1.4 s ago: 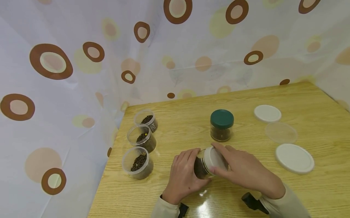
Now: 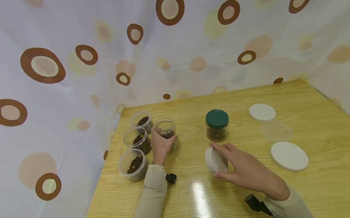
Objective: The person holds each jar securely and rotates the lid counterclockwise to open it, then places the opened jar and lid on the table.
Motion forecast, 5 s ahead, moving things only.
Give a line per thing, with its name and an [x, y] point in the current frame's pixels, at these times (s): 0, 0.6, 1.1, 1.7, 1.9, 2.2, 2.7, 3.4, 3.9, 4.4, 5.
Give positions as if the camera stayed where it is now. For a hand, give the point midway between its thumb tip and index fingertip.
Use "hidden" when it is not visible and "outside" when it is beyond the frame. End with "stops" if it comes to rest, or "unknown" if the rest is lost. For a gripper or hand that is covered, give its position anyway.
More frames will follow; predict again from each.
clear glass jar of dark beans: [166, 133] [165, 132] [165, 131] [166, 131] [165, 130] [160, 128] [160, 128] [156, 130] stops
small white screw lid: [216, 161] [215, 162] [219, 161] [222, 162] [222, 162] [224, 161] [228, 160] [243, 131] [244, 129] [245, 128] [248, 127]
left hand: [171, 128] [168, 127] [168, 123] [169, 119] [167, 119] [162, 118] [163, 118] [185, 128] [185, 131] [189, 137] [194, 136]
right hand: [213, 156] [213, 158] [216, 156] [219, 157] [219, 157] [221, 157] [226, 154] [243, 128] [245, 127] [245, 126] [241, 125]

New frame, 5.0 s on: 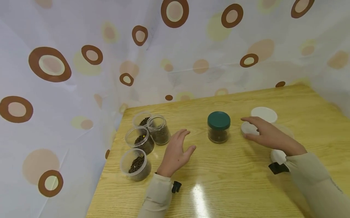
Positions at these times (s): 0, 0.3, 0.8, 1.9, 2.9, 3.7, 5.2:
wide glass jar of dark beans: [218, 134] [218, 134] [218, 134] [218, 133] [199, 131] [200, 140] [198, 146]
dark green screw lid: [219, 120] [219, 120] [219, 120] [218, 120] [208, 124] [211, 132] [210, 140]
left hand: [196, 137] [201, 132] [214, 128] [223, 128] [205, 130] [206, 137] [205, 143]
right hand: [243, 126] [243, 126] [240, 129] [243, 132] [227, 126] [209, 127] [209, 134]

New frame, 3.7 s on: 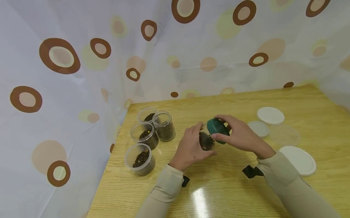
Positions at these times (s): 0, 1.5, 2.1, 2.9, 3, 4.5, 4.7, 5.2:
wide glass jar of dark beans: [207, 138] [204, 145] [205, 145] [206, 145] [208, 146] [205, 148] [206, 148] [207, 151]
dark green screw lid: [218, 131] [217, 139] [217, 140] [219, 142] [220, 142] [218, 143] [219, 144] [220, 145]
left hand: [212, 136] [211, 142] [210, 142] [211, 142] [212, 141] [210, 144] [211, 145] [212, 148]
right hand: [216, 126] [215, 133] [221, 129] [218, 133] [219, 132] [220, 134] [219, 135] [219, 140]

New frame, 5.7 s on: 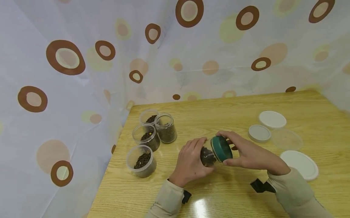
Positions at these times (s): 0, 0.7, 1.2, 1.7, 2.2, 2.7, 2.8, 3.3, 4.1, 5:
right hand: [220, 145] [224, 136] [221, 141] [216, 147] [216, 146] [222, 136] [223, 137] [218, 146] [220, 143] [222, 143]

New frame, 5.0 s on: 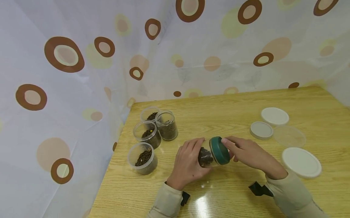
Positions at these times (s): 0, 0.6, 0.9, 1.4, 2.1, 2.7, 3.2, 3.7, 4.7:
right hand: [223, 140] [220, 146] [220, 146] [219, 146] [225, 137] [219, 150] [221, 143] [228, 138] [221, 150]

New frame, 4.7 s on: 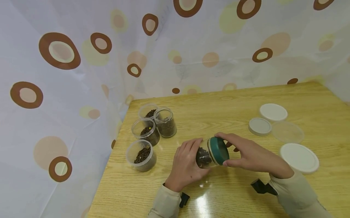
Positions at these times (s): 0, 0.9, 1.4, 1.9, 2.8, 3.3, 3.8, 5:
right hand: [220, 147] [219, 144] [224, 138] [218, 146] [224, 138] [225, 139] [220, 144] [218, 147]

